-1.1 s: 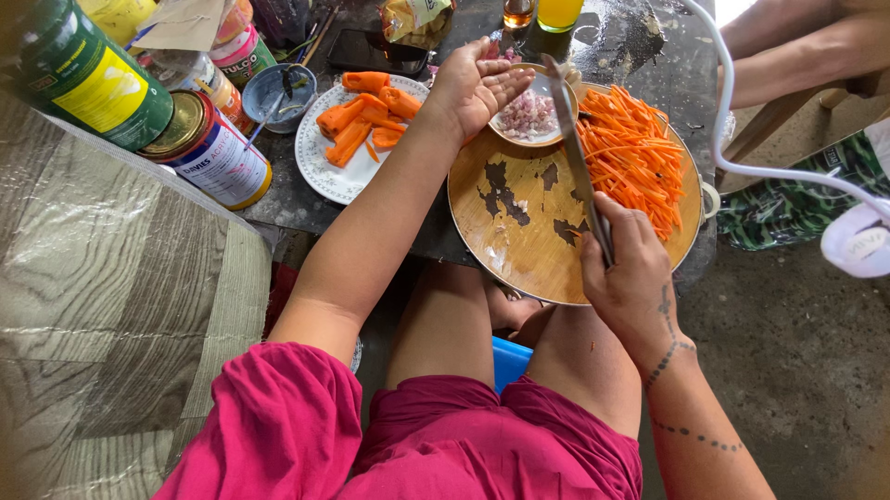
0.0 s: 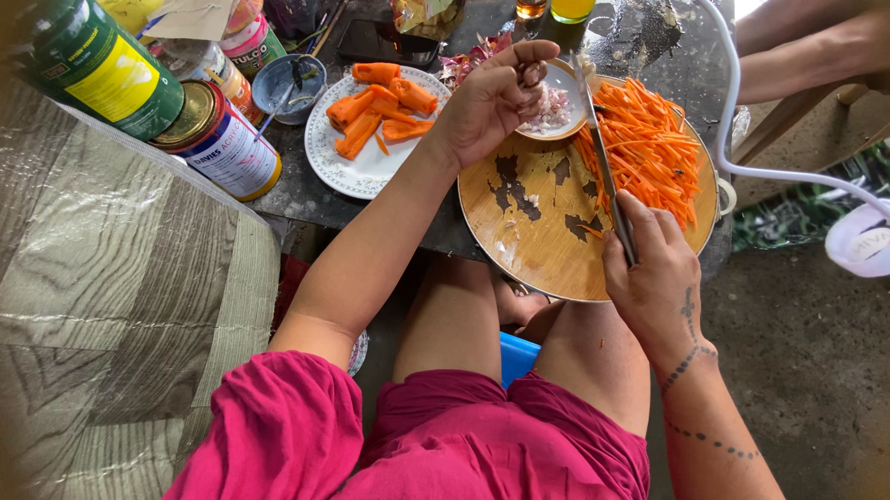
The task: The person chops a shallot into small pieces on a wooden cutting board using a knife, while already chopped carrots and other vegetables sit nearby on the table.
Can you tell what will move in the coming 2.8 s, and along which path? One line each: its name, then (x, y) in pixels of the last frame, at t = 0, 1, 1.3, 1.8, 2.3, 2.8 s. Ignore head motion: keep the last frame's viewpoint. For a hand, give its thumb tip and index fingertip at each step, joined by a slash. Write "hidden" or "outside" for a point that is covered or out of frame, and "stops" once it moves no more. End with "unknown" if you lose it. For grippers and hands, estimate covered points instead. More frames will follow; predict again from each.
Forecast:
santoku kitchen knife: (602, 158) (581, 280) (565, 278) (566, 282) (591, 287) (570, 287)
small bunch of chopped shallot bits: hidden (523, 201) (515, 196) (521, 192) (565, 193) (538, 193)
left hand: (519, 95)/(553, 52) (517, 228)/(501, 153) (506, 211)/(510, 163) (523, 194)/(527, 168) (486, 201)/(496, 160) (538, 221)/(515, 167)
right hand: (609, 233)/(619, 191) (601, 325)/(601, 288) (579, 317)/(581, 279) (582, 318)/(582, 280) (606, 327)/(613, 288) (583, 324)/(588, 285)

